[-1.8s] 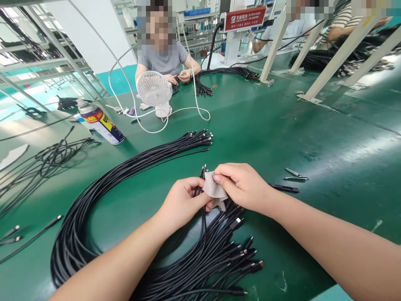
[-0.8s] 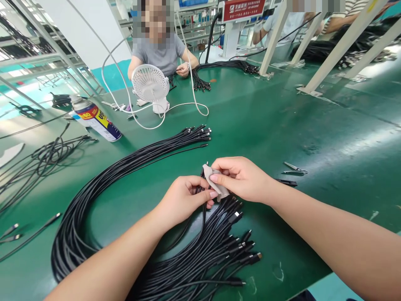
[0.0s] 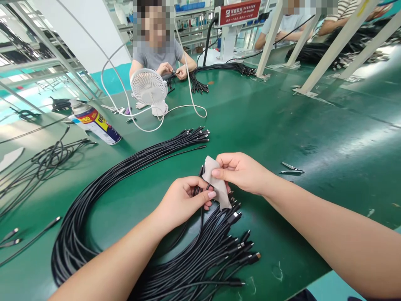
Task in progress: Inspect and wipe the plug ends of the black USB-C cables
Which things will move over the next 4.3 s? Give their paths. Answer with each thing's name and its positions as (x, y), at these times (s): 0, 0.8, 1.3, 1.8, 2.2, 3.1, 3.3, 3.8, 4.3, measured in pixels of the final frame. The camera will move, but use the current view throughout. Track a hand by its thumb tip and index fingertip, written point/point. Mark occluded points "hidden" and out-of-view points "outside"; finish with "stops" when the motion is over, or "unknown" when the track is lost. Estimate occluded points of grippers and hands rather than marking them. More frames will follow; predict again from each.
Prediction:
light grey wiping cloth: (216, 181) (221, 162) (221, 185) (221, 184) (212, 162) (218, 181) (219, 180) (219, 183) (221, 183)
left hand: (220, 194)/(211, 194) (217, 185)/(212, 195) (217, 186)/(214, 193) (215, 186)/(213, 195) (218, 187)/(217, 196) (217, 182)/(208, 185) (216, 180)/(207, 185) (215, 178)/(208, 181) (220, 185)/(214, 191)
right hand: (206, 174)/(217, 175) (216, 156)/(223, 165) (212, 175)/(227, 182) (214, 170)/(226, 178) (212, 161)/(216, 170) (210, 176)/(220, 172) (210, 173)/(217, 172) (209, 176)/(218, 178) (209, 169)/(221, 175)

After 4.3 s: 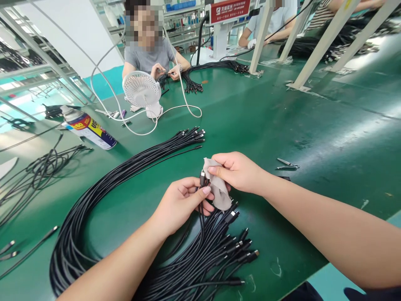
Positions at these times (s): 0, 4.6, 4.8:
light grey wiping cloth: (217, 184) (216, 163) (213, 175)
left hand: (215, 186)/(211, 192) (208, 178)/(207, 192) (212, 180)/(211, 195)
right hand: (204, 170)/(217, 176) (215, 152)/(213, 159) (208, 167)/(208, 168)

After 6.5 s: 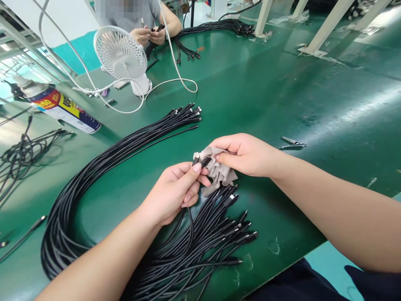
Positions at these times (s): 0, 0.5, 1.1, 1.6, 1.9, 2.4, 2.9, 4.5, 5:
light grey wiping cloth: (217, 170) (217, 170) (217, 155) (218, 166) (217, 168) (222, 161) (215, 162) (227, 156) (227, 156)
left hand: (207, 163)/(210, 175) (208, 166)/(209, 179) (208, 166)/(203, 174) (206, 171)/(201, 177) stops
right hand: (212, 157)/(204, 163) (214, 156)/(208, 163) (213, 146)/(214, 153) (212, 164)/(216, 165) (213, 162)/(211, 164) (212, 155)/(210, 156) (208, 156)/(224, 164) unknown

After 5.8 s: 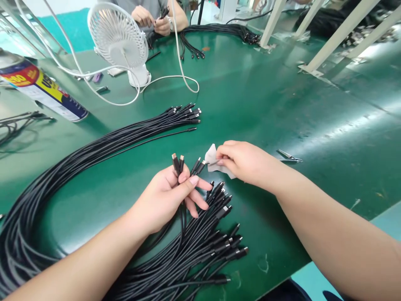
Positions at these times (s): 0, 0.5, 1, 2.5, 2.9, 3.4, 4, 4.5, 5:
light grey wiping cloth: (216, 161) (235, 125) (202, 169) (206, 177) (206, 175) (210, 174) (233, 147) (207, 175) (209, 176)
small bunch of black USB-C cables: (184, 177) (175, 168) (180, 181) (177, 185) (175, 181) (184, 180) (182, 176) (183, 181) (189, 179)
left hand: (207, 179)/(185, 184) (195, 167)/(172, 174) (208, 184)/(183, 189) (203, 189)/(177, 195) (207, 191)/(177, 189) (213, 190)/(200, 182) (208, 179)/(196, 182) (209, 182)/(200, 192) (213, 185)/(202, 193)
right hand: (221, 162)/(220, 165) (250, 109)/(237, 110) (195, 176)/(201, 167) (198, 183)/(209, 179) (201, 178)/(215, 175) (224, 163)/(212, 175) (230, 137)/(227, 147) (204, 180)/(211, 178) (214, 166)/(210, 175)

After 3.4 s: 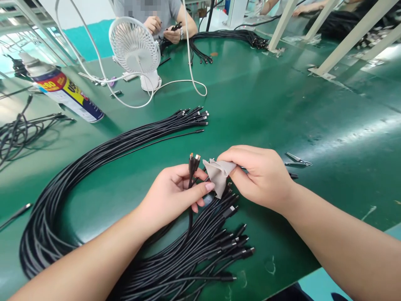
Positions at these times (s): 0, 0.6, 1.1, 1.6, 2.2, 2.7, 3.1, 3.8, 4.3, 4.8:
light grey wiping cloth: (218, 174) (241, 148) (215, 174) (217, 176) (224, 154) (228, 176) (224, 180) (223, 181) (219, 185) (224, 180)
left hand: (220, 189)/(208, 181) (216, 178)/(203, 181) (216, 181)/(207, 191) (221, 184)/(209, 192) (217, 183)/(211, 196) (212, 184)/(211, 200) (216, 187)/(215, 204) (210, 171)/(205, 186) (213, 175)/(203, 187) (214, 176)/(209, 188)
right hand: (231, 164)/(219, 174) (238, 139)/(234, 148) (212, 179)/(218, 177) (222, 167)/(217, 175) (223, 150)/(218, 158) (238, 172)/(209, 170) (211, 184)/(213, 185) (209, 177)/(218, 180) (205, 187)/(217, 180) (212, 175)/(223, 172)

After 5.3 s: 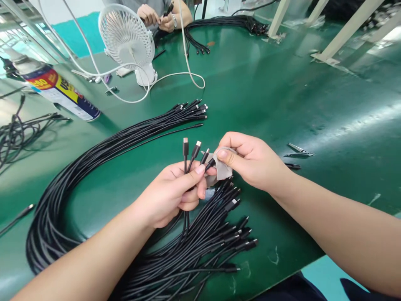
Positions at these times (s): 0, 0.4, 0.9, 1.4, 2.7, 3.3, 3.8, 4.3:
light grey wiping cloth: (222, 166) (218, 172) (230, 155) (221, 176) (227, 158) (238, 150) (290, 119) (269, 122)
small bunch of black USB-C cables: (190, 166) (196, 168) (197, 172) (197, 174) (200, 174) (202, 174) (217, 184) (212, 178)
left hand: (214, 169)/(213, 181) (214, 168)/(215, 182) (223, 179)/(207, 187) (219, 183)/(209, 186) (224, 186)/(208, 187) (227, 180)/(208, 187) (221, 196)/(207, 203) (221, 191)/(211, 198)
right hand: (211, 153)/(221, 162) (216, 155)/(217, 166) (229, 131)/(230, 148) (215, 160)/(221, 174) (227, 146)/(231, 160) (231, 139)/(237, 154) (246, 127)/(246, 117) (233, 136)/(232, 132)

